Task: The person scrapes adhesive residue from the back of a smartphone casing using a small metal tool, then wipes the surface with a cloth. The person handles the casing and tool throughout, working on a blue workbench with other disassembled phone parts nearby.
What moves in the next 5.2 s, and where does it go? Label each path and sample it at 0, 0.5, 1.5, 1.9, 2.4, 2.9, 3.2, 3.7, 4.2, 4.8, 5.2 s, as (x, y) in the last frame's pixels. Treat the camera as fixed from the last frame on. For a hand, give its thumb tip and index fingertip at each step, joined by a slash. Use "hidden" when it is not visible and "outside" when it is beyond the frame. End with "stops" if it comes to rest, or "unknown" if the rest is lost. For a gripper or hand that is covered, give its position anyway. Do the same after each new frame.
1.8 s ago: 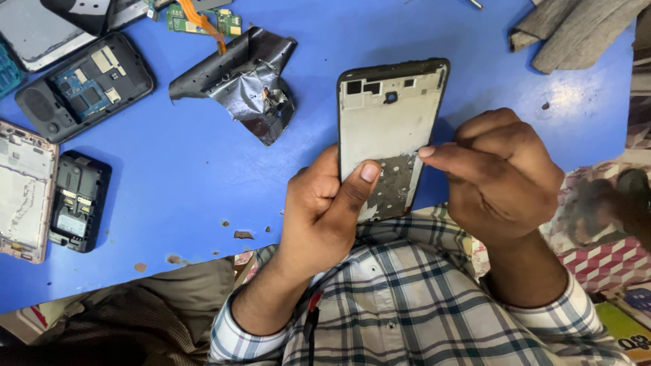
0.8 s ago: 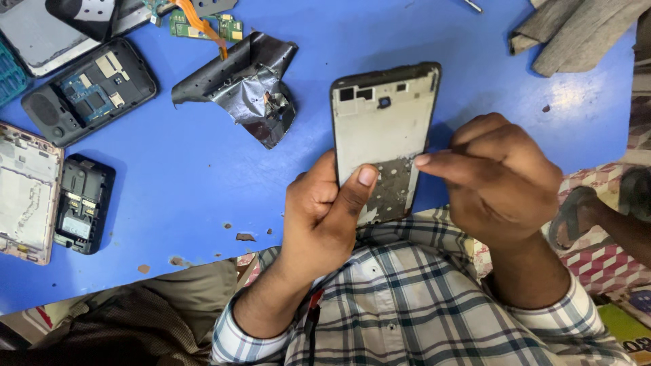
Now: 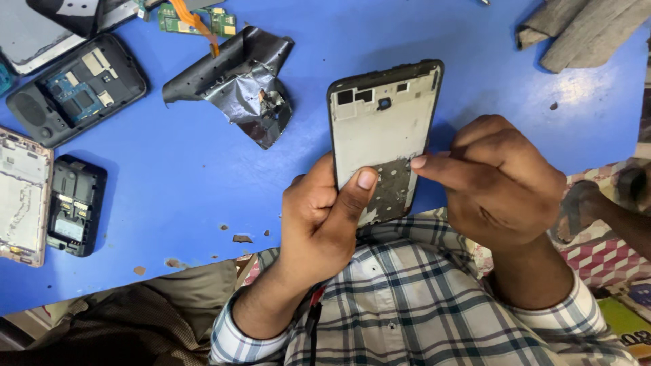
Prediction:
black-rimmed silver smartphone casing: (381, 141) (386, 143) (394, 146) (394, 144) (392, 143) (384, 143) (384, 139) (380, 136) (372, 132) (369, 132) (359, 132)
left hand: (366, 176)/(381, 159) (370, 176)/(384, 162) (377, 174)/(392, 158) (378, 172)/(392, 155) (378, 173)/(389, 159) (371, 173)/(388, 159) (370, 170)/(388, 153) (369, 167)/(387, 150) (361, 161)/(390, 142) (354, 162)/(382, 141) (347, 162)/(379, 133)
right hand: (428, 151)/(418, 154) (427, 153)/(418, 156) (437, 155)/(433, 159) (438, 154)/(433, 155) (441, 152)/(434, 155) (441, 153)/(434, 158) (437, 158)/(421, 164) (431, 156)/(420, 163) (433, 159)/(415, 161) (430, 159)/(423, 164) (431, 161)/(413, 172)

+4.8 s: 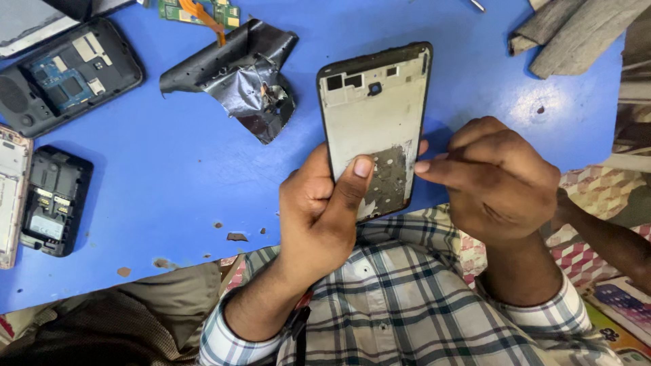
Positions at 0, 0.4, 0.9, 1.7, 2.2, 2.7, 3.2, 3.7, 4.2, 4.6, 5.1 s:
black-rimmed silver smartphone casing: (374, 131) (365, 129) (362, 124) (355, 119) (351, 122) (369, 118) (383, 111) (381, 103) stops
small thin metal scraping tool: hidden hidden hidden hidden (441, 170) (455, 161) (444, 156) (430, 168) (429, 167) (437, 175) (434, 187)
left hand: (362, 160)/(387, 140) (356, 159)/(385, 132) (351, 155)/(377, 122) (341, 154)/(366, 123) (353, 177)/(368, 127) (388, 172)/(371, 133) (396, 148)/(364, 116) (431, 183)/(430, 170) (377, 208)/(369, 203) (381, 285)/(392, 278) (351, 244)/(363, 228)
right hand: (431, 159)/(426, 163) (431, 162)/(416, 171) (424, 166)/(408, 174) (418, 168)/(406, 168) (450, 171)/(454, 157) (468, 168)/(464, 156) (461, 163)/(479, 121) (444, 164)/(466, 125) (455, 158)/(474, 125) (464, 167)/(483, 133) (462, 180)/(479, 149)

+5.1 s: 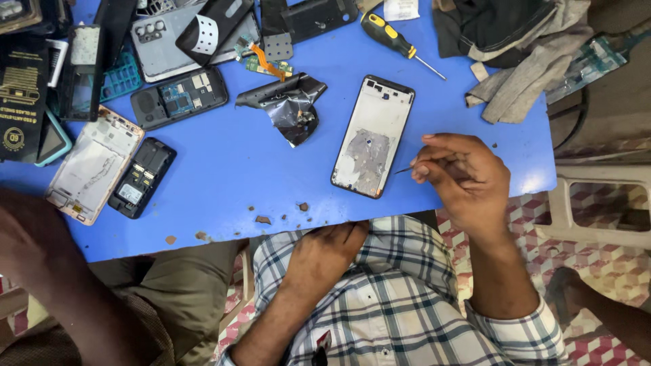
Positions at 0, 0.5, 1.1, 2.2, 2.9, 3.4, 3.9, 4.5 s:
small thin metal scraping tool: (404, 170) (408, 168) (412, 171) (405, 149) (396, 164) (372, 156) (360, 159) (345, 155)
left hand: (348, 240)/(359, 224) (342, 233)/(350, 214) (350, 236)/(345, 213) (364, 320)/(380, 288) (393, 172)/(384, 160) (363, 157)/(355, 152) (355, 163)/(345, 159) (341, 163)/(337, 163)
right hand: (422, 165)/(430, 140) (425, 162)/(430, 140) (430, 155)/(426, 159) (425, 149)/(417, 145) (407, 166)/(408, 155) (436, 185)/(462, 139) (407, 210)/(443, 194) (445, 229)/(431, 217)

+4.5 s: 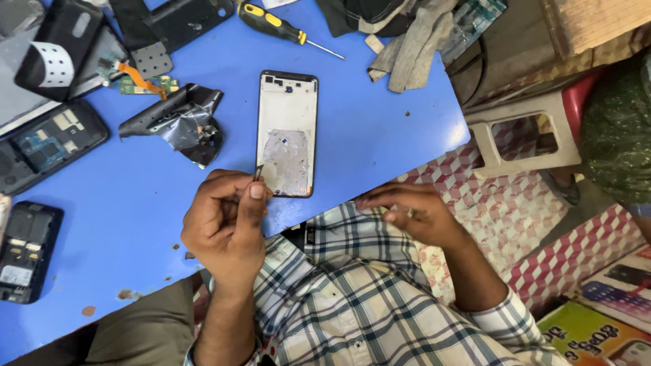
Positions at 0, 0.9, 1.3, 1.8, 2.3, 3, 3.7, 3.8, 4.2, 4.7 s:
small thin metal scraping tool: (257, 174) (253, 182) (266, 176) (305, 211) (341, 242) hidden hidden hidden hidden hidden
left hand: (255, 184)/(251, 185) (251, 188)/(249, 188) (263, 184)/(259, 182) (292, 188)/(289, 180) (339, 260)/(327, 249) (274, 248)/(253, 264) (231, 229)/(220, 226) (227, 229)/(218, 227) (226, 247)/(220, 238) (222, 239)/(216, 234)
right hand: (387, 216)/(373, 209) (402, 172)/(426, 120) (395, 179)/(419, 158) (407, 185)/(412, 172) (346, 238)/(353, 233) (405, 254)/(401, 253) (406, 275)/(392, 265) (407, 280)/(395, 272) (393, 272)/(383, 259) (394, 293)/(387, 288)

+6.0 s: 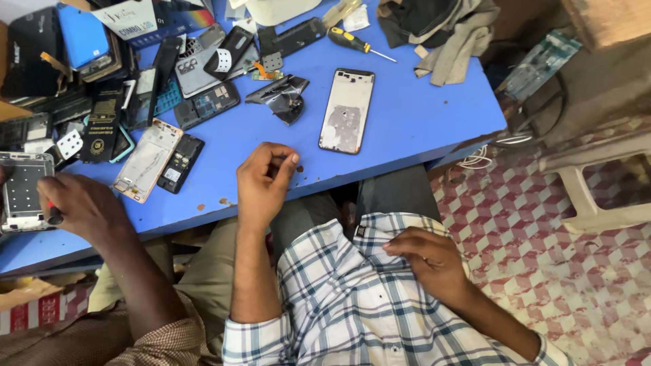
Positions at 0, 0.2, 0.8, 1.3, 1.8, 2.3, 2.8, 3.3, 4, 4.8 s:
black-rimmed silver smartphone casing: (347, 111) (347, 111) (347, 111) (335, 120) (344, 117) (343, 89) (349, 87) (353, 94) (361, 114) (370, 132)
small thin metal scraping tool: hidden hidden (334, 24) hidden hidden hidden (343, 10) (345, 15) hidden hidden
left hand: (295, 156)/(290, 157) (298, 161)/(294, 161) (324, 85)/(317, 67) (331, 66)/(322, 57) (330, 61)/(320, 53) (326, 25)/(318, 20) (335, 37)/(336, 36) (337, 46)/(335, 53) (340, 69)/(335, 56) (345, 95)/(331, 81)
right hand: (406, 251)/(391, 247) (427, 230)/(404, 222) outside outside outside outside outside outside (343, 5)/outside (331, 11)/(323, 5)

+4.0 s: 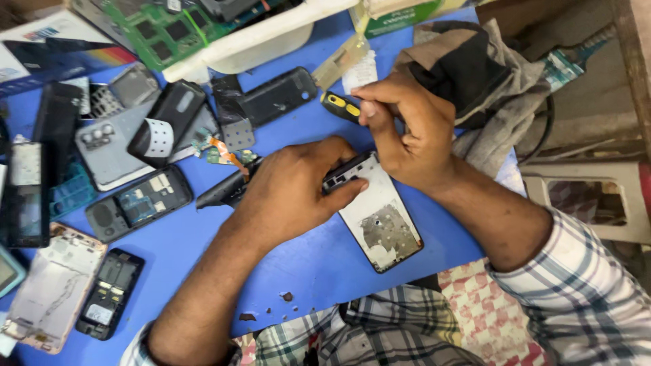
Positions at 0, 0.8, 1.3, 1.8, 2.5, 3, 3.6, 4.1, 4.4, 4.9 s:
black-rimmed silver smartphone casing: (374, 212) (382, 222) (384, 223) (382, 225) (388, 224) stops
left hand: (361, 188)/(347, 160) (361, 207)/(336, 180) (360, 209)/(330, 178) (357, 208)/(325, 179) (385, 186)/(369, 167) stops
right hand: (365, 103)/(360, 93) (344, 106)/(334, 102) unknown

